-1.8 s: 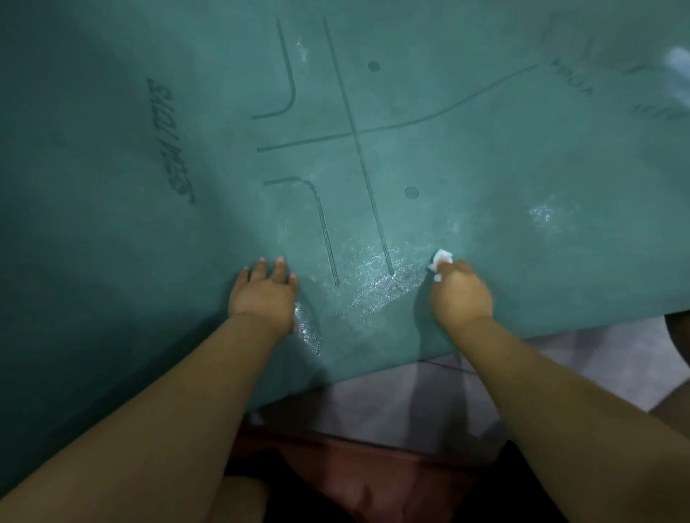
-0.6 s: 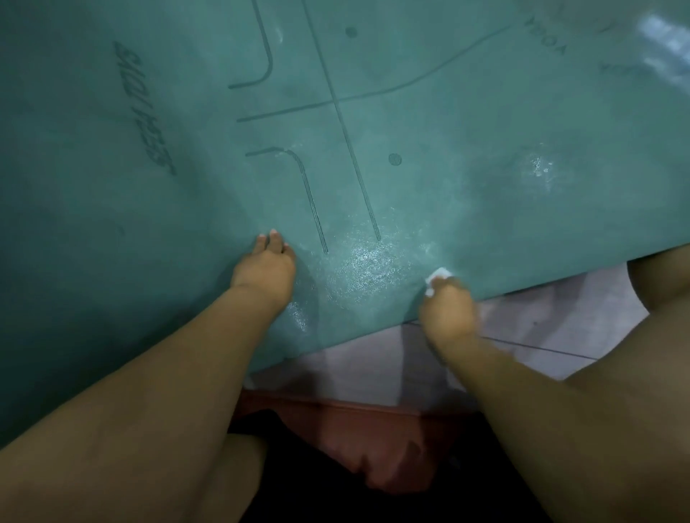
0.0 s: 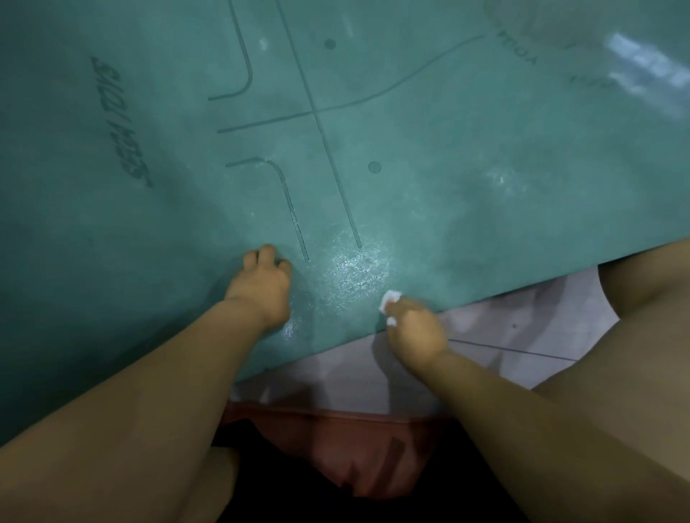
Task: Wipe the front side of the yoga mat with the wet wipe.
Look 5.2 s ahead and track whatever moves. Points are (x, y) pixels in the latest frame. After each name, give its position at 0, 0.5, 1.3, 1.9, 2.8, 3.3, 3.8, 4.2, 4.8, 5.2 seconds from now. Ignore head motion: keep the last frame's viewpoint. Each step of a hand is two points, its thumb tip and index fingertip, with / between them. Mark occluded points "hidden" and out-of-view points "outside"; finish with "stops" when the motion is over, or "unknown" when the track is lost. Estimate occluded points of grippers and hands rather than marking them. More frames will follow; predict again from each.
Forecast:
green yoga mat: (561, 27) (561, 27) (554, 44) (534, 82) (504, 96) stops
white wet wipe: (389, 303) (499, 229) (494, 220) (449, 283) (386, 122) (261, 146) (303, 165) (400, 146) (367, 190) (427, 200)
left hand: (279, 299)/(279, 267) (409, 320)/(393, 266) (390, 209)/(421, 197) (288, 311)/(349, 283) (268, 206)/(247, 157) (271, 211)/(239, 160) (271, 208)/(239, 160) (270, 208)/(239, 160) (271, 209)/(239, 160) (269, 214)/(261, 183)
right hand: (393, 317)/(383, 311) (520, 241)/(507, 225) (498, 246)/(486, 208) (460, 303)/(445, 293) (391, 120)/(379, 116) (269, 159)/(261, 151) (309, 180)/(303, 181) (398, 154)/(395, 151) (356, 207)/(353, 200) (431, 207)/(425, 200)

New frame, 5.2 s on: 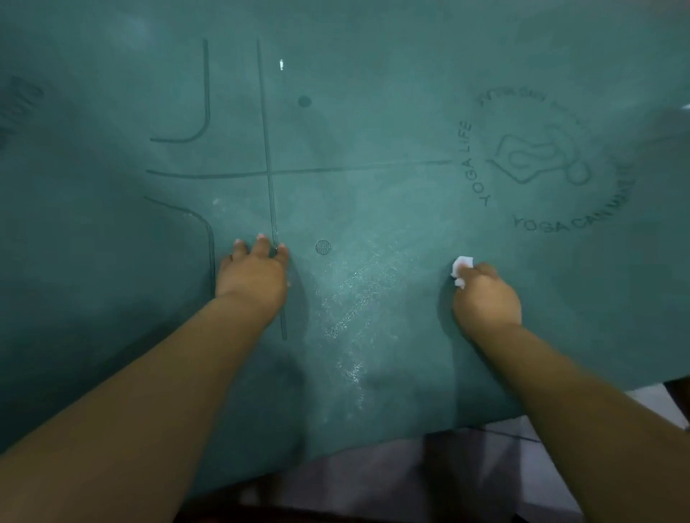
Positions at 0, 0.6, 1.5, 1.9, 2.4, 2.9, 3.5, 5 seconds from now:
green yoga mat: (539, 160) (539, 160) (539, 160) (539, 160) (539, 160) (539, 160) (550, 151) (470, 171)
white wet wipe: (461, 269) (453, 325) (374, 408) (401, 401) (418, 376) (488, 379) (562, 343) (449, 293)
left hand: (287, 276)/(280, 240) (302, 380)/(313, 325) (311, 388)/(315, 328) (311, 390)/(316, 326) (312, 378)/(330, 319) (421, 433)/(413, 352) (430, 355)/(461, 326) (321, 334)/(316, 307)
right hand: (466, 278)/(458, 268) (438, 337)/(446, 318) (383, 429)/(366, 403) (408, 423)/(402, 394) (425, 394)/(416, 374) (500, 389)/(490, 379) (548, 408)/(536, 333) (454, 297)/(438, 302)

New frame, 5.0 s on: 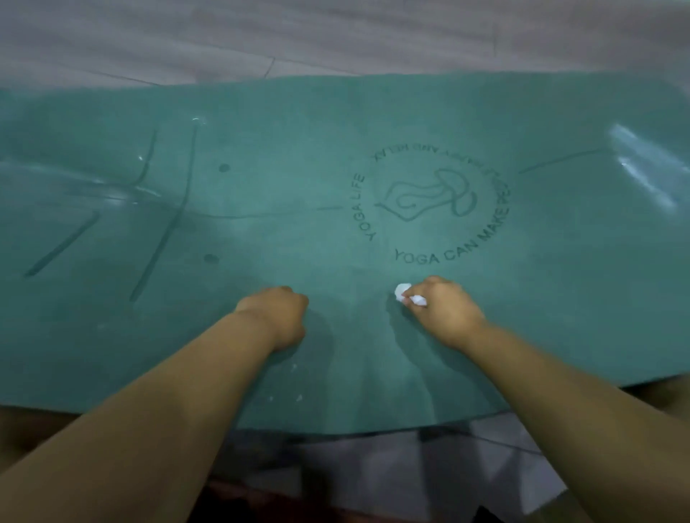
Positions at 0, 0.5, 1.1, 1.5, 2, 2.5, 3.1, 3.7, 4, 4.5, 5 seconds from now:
white wet wipe: (408, 294) (403, 210) (430, 212) (402, 237) (388, 275) (360, 325) (381, 363) (379, 381) (382, 396) (404, 400) (514, 331)
left hand: (301, 325)/(300, 307) (310, 308)/(280, 251) (312, 305)/(282, 247) (311, 308)/(282, 250) (309, 307)/(282, 250) (306, 310)/(281, 256) (300, 366)/(294, 308) (300, 367)/(293, 309) (300, 367)/(296, 314) (332, 369)/(323, 339) (417, 421)/(415, 362)
right hand: (410, 297)/(400, 303) (404, 220)/(397, 213) (424, 224)/(419, 218) (409, 249)/(398, 239) (391, 292)/(382, 274) (366, 345)/(356, 320) (390, 374)/(382, 349) (383, 396)/(372, 371) (378, 417)/(375, 394) (405, 414)/(400, 406) (518, 340)/(513, 325)

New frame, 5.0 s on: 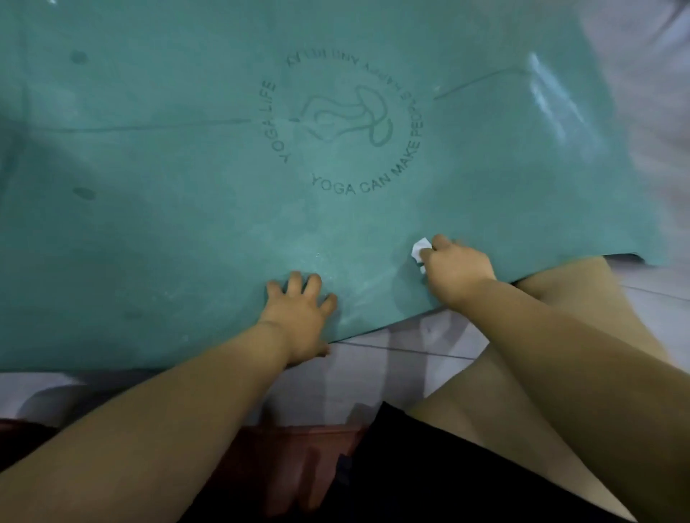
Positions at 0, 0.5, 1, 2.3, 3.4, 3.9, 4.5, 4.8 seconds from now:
green yoga mat: (343, 119) (334, 108) (277, 61) (232, 104) stops
white wet wipe: (422, 252) (413, 255) (335, 237) (319, 187) (328, 120) (329, 137) (307, 170) (221, 236)
left hand: (332, 343)/(331, 289) (294, 282)/(323, 263) (158, 217)/(205, 202) (176, 212)/(185, 197) (173, 205)/(165, 146) stops
right hand: (425, 260)/(421, 247) (412, 303)/(405, 260) (353, 276)/(334, 246) (305, 183)/(329, 205) (325, 132)/(318, 126) (325, 150)/(317, 140) (304, 182)/(301, 171) (226, 250)/(225, 249)

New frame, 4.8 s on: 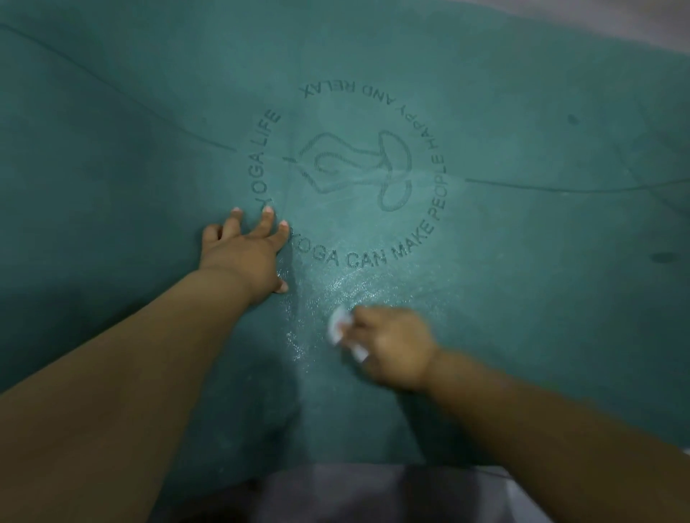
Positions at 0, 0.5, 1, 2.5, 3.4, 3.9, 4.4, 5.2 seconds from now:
white wet wipe: (343, 327) (314, 377) (346, 359) (487, 415) (417, 409) (421, 335) (452, 265) (530, 179)
left hand: (287, 281)/(287, 215) (286, 278)/(289, 229) (280, 351)/(292, 302) (323, 378)/(290, 306) (380, 376)/(361, 332) (360, 300)/(345, 275) (390, 255)/(375, 224) (395, 235)/(382, 205)
right hand: (351, 347)/(346, 341) (333, 407)/(329, 397) (342, 389)/(333, 365) (496, 434)/(484, 410) (435, 445)/(419, 424) (433, 365)/(423, 344) (457, 286)/(449, 271) (527, 190)/(514, 184)

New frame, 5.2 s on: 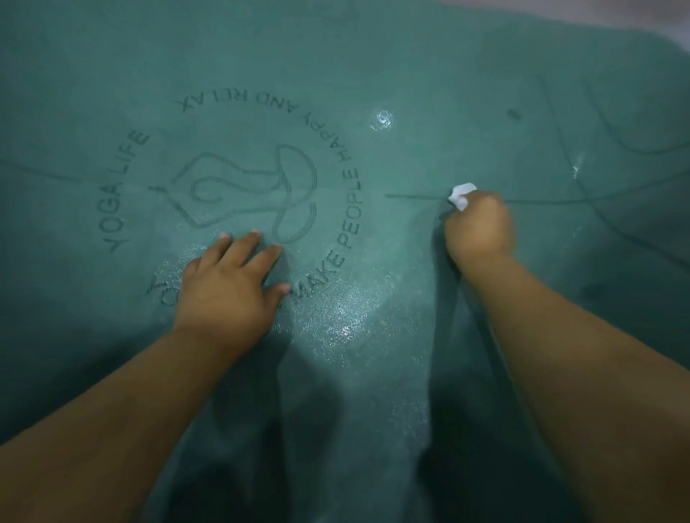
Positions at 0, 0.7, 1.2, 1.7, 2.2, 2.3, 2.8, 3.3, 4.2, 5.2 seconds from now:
green yoga mat: (237, 194) (237, 194) (237, 194) (237, 194) (237, 194) (237, 194) (237, 194) (237, 194) (237, 194) (119, 130)
white wet wipe: (461, 195) (469, 212) (489, 255) (525, 316) (613, 368) (511, 403) (529, 466) (565, 493) (646, 483) (599, 462)
left hand: (286, 279)/(275, 240) (333, 280)/(316, 249) (351, 281)/(332, 238) (368, 385)/(346, 314) (351, 404)/(339, 339) (350, 405)/(339, 339) (364, 471)/(353, 393) (344, 503)/(341, 419) outside/(503, 485) outside/(379, 446)
right hand: (459, 208)/(444, 201) (471, 229)/(461, 220) (483, 268)/(481, 253) (515, 331)/(524, 311) (605, 390)/(614, 365) (501, 433)/(498, 399) (523, 490)/(519, 452) outside/(564, 485) outside/(648, 478) outside/(585, 446)

